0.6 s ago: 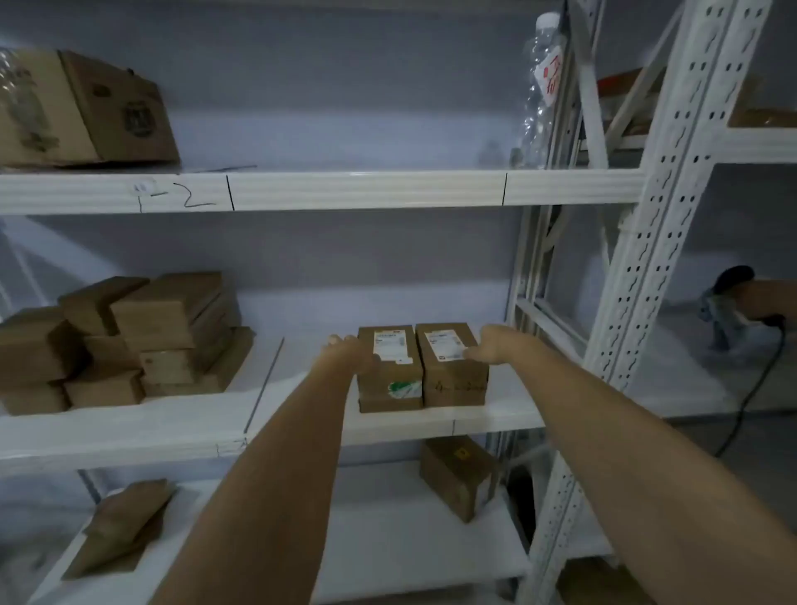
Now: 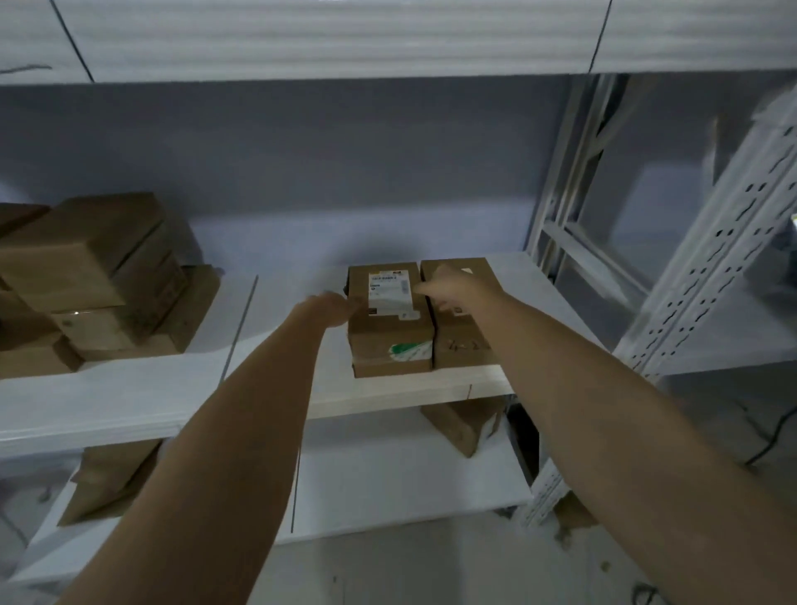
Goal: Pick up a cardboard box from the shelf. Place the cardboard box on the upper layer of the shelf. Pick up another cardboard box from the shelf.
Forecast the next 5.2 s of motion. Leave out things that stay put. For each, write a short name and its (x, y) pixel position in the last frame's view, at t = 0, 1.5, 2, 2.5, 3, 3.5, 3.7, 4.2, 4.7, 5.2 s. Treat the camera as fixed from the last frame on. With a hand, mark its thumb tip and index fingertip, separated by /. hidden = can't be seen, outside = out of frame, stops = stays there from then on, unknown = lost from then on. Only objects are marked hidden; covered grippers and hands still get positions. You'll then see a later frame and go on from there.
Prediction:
cardboard box with green tape: (390, 318) (329, 268) (76, 334) outside hidden hidden outside outside outside hidden
left hand: (362, 295)/(331, 301) (308, 261)/(279, 258) (34, 342)/outside outside unknown
right hand: (410, 287)/(427, 286) (350, 260)/(366, 243) (109, 329)/(139, 301) outside outside outside outside outside outside (127, 382)/(156, 388)

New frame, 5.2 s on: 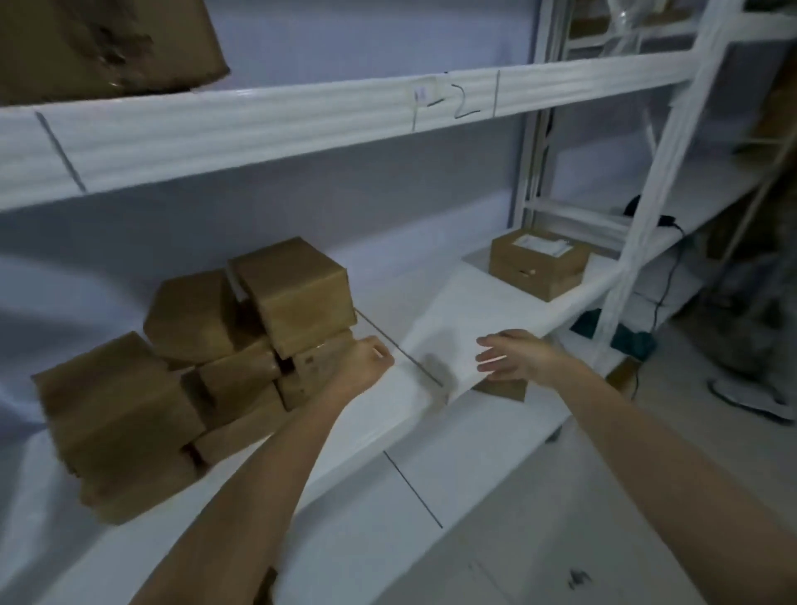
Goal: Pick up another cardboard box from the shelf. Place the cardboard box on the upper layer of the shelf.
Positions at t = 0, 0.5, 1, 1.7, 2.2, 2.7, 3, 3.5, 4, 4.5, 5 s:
cardboard box with white shipping label: (538, 262) (538, 262) (538, 262) (535, 269) (536, 266) (524, 210) (524, 200) (492, 249) (473, 315) (464, 354) outside
left hand: (392, 356)/(389, 366) (506, 330)/(506, 331) (542, 260)/(529, 271) (542, 248)/(520, 269) (550, 248)/(543, 265) (550, 206)/(519, 209) (549, 198)/(515, 200) (527, 252)/(489, 251) (524, 320)/(478, 323) (540, 380)/(469, 368) (659, 26)/outside
right hand: (477, 341)/(477, 347) (593, 303)/(589, 308) (603, 243)/(601, 244) (558, 240)/(558, 249) (567, 248)/(550, 251) (570, 215)/(549, 194) (571, 206)/(551, 183) (546, 247)/(516, 223) (536, 308)/(491, 276) (560, 354)/(492, 289) (630, 98)/outside

